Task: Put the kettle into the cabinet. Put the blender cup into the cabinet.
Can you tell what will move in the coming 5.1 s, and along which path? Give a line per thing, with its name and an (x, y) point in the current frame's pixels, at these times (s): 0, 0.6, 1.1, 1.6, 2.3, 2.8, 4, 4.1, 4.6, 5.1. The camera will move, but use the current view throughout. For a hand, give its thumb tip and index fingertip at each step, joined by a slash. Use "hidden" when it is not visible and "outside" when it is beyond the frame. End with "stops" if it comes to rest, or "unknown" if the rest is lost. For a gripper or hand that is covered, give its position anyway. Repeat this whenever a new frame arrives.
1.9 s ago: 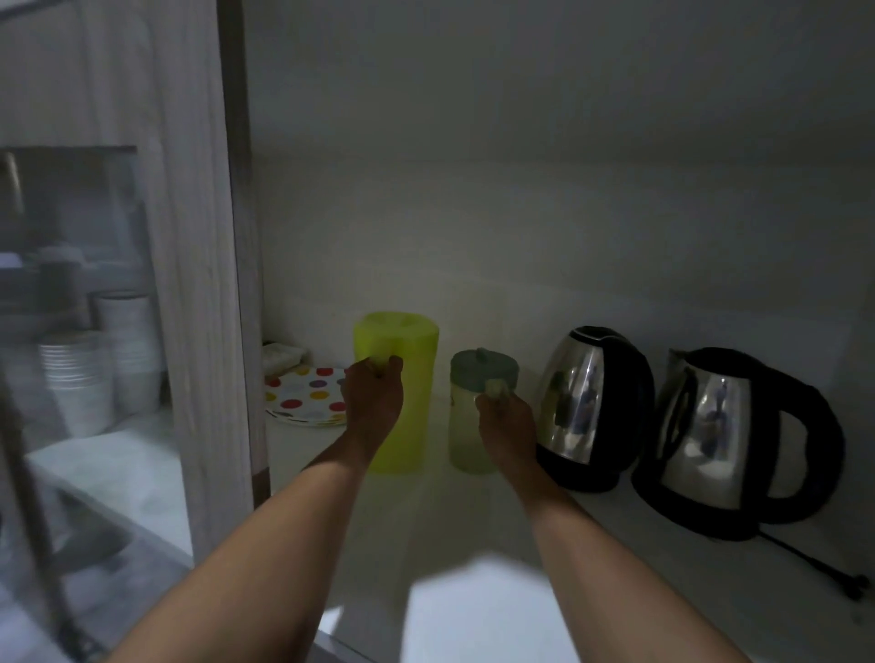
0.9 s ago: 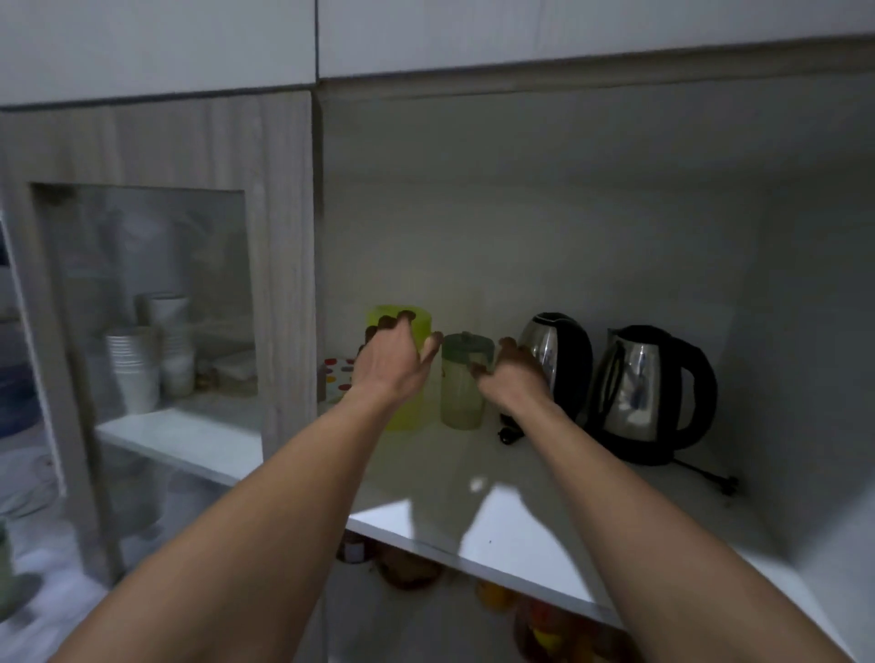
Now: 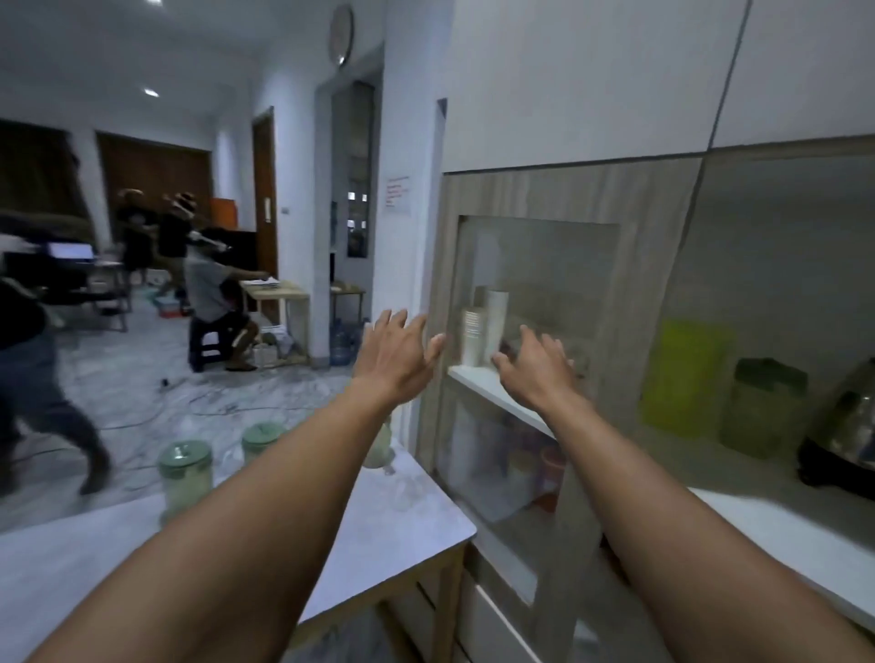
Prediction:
translucent pitcher with green lid: (187, 481) (187, 481) (187, 481) (187, 481) (170, 482) (157, 458) (271, 378) (286, 376) (364, 406) (515, 451)
translucent pitcher with green lid: (262, 442) (262, 442) (262, 442) (262, 442) (249, 452) (240, 444) (351, 401) (371, 408) (476, 485) (733, 632)
left hand: (439, 333)/(419, 314) (233, 354)/(204, 342) (171, 402)/(145, 395) (175, 455)/(151, 460) (185, 473)/(183, 487) (165, 456)/(167, 464) (263, 361)/(262, 378) (276, 365)/(272, 383) (362, 386)/(352, 409) (530, 416)/(518, 449)
right hand: (497, 353)/(523, 336) (300, 363)/(325, 342) (238, 408)/(257, 386) (243, 453)/(259, 436) (241, 465)/(244, 471) (241, 450)/(246, 453) (353, 393)/(348, 403) (371, 398)/(367, 408) (488, 458)/(488, 482) (796, 604)/(779, 645)

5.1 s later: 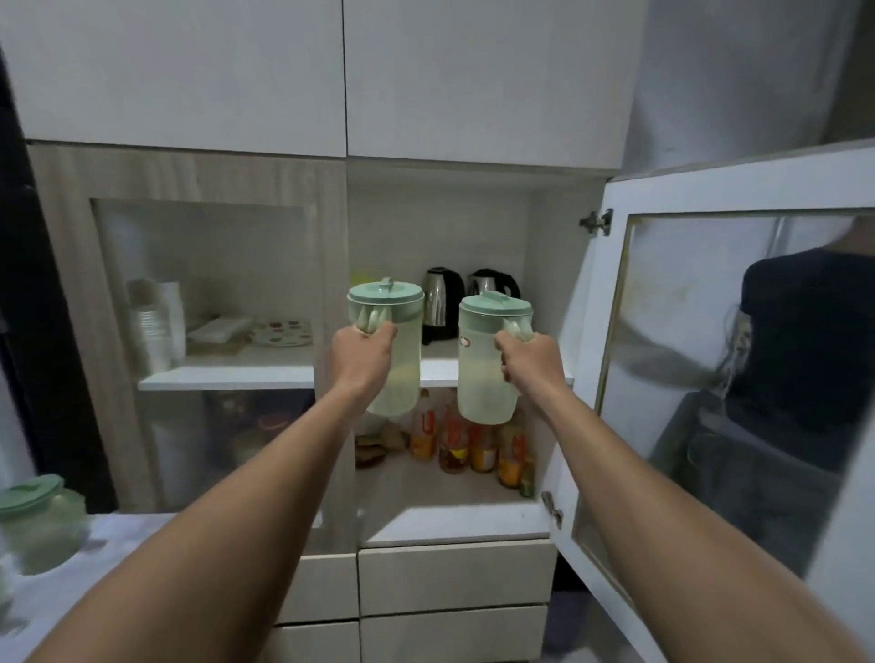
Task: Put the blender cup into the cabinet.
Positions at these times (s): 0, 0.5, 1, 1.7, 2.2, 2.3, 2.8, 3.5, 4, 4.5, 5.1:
translucent pitcher with green lid: (387, 349) (417, 323) (406, 319) (390, 329) stops
translucent pitcher with green lid: (491, 358) (493, 325) (465, 314) (440, 317) (436, 316) stops
left hand: (391, 325)/(393, 344) (422, 304)/(424, 316) (412, 301)/(416, 311) (400, 309)/(402, 318) (402, 308)/(401, 319) (405, 307)/(399, 319) (412, 292)/(392, 294) (264, 326)/(234, 322) (100, 413)/(50, 414) (25, 494)/outside (32, 536)/outside
right hand: (499, 340)/(501, 353) (500, 312)/(502, 319) (471, 305)/(472, 311) (439, 310)/(439, 314) (434, 310)/(436, 320) (432, 310)/(435, 319) (445, 297)/(458, 293) (318, 312)/(328, 287) (181, 389)/(183, 358) (103, 454)/(105, 430) (76, 504)/(85, 483)

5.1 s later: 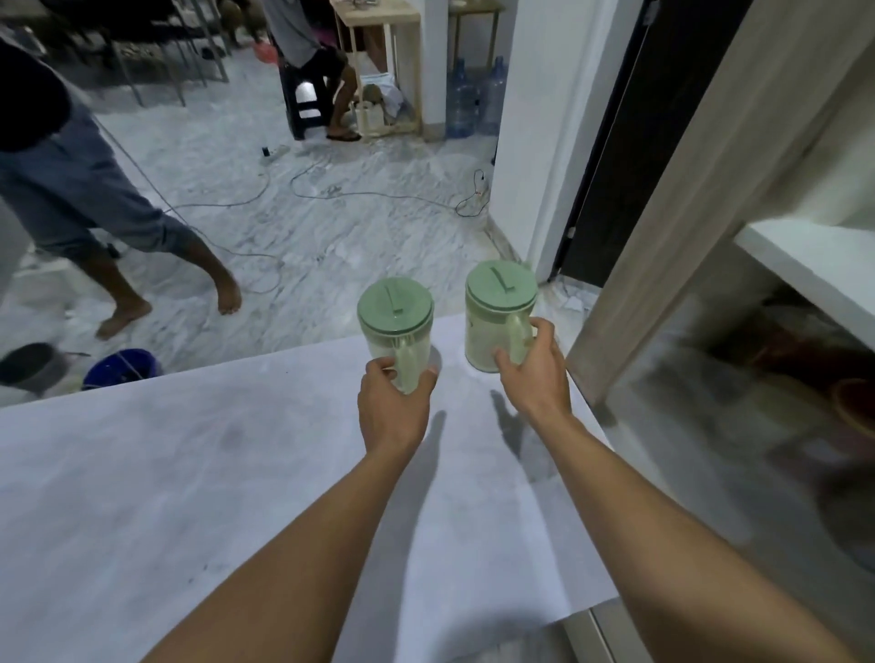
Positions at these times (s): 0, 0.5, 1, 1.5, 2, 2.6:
translucent pitcher with green lid: (398, 332) (407, 329) (375, 309) (348, 252) hidden hidden
translucent pitcher with green lid: (498, 316) (496, 323) (499, 318) (616, 339) hidden hidden
left hand: (433, 366)/(397, 364) (408, 340)/(406, 353) (378, 314)/(375, 329) (350, 237)/(360, 269) unknown
right hand: (498, 350)/(527, 325) (500, 334)/(500, 342) (506, 322)/(502, 329) (637, 358)/(616, 384) unknown

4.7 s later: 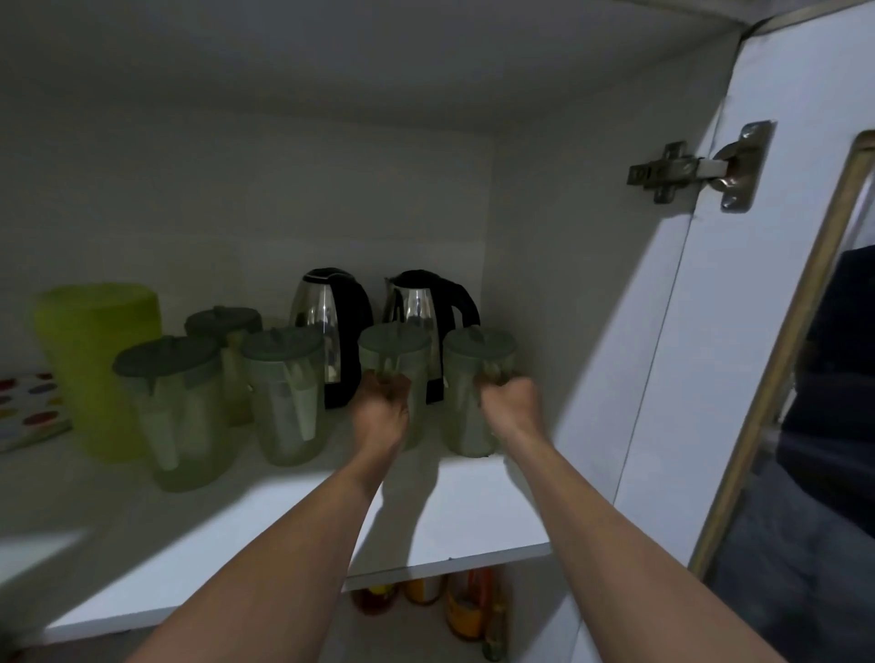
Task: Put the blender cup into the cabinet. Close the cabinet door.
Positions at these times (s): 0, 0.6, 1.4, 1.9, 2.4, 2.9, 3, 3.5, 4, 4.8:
translucent pitcher with green lid: (395, 383) (379, 396) stops
translucent pitcher with green lid: (477, 390) (467, 433) stops
wood-framed glass cabinet door: (793, 396) (793, 396) (793, 396) (793, 396) outside outside outside outside (423, 487) (397, 385)
left hand: (401, 378)/(396, 389) (412, 366)/(369, 374) (538, 367)/(510, 315) unknown
right hand: (479, 381)/(478, 392) (467, 378)/(504, 378) (867, 542)/outside unknown

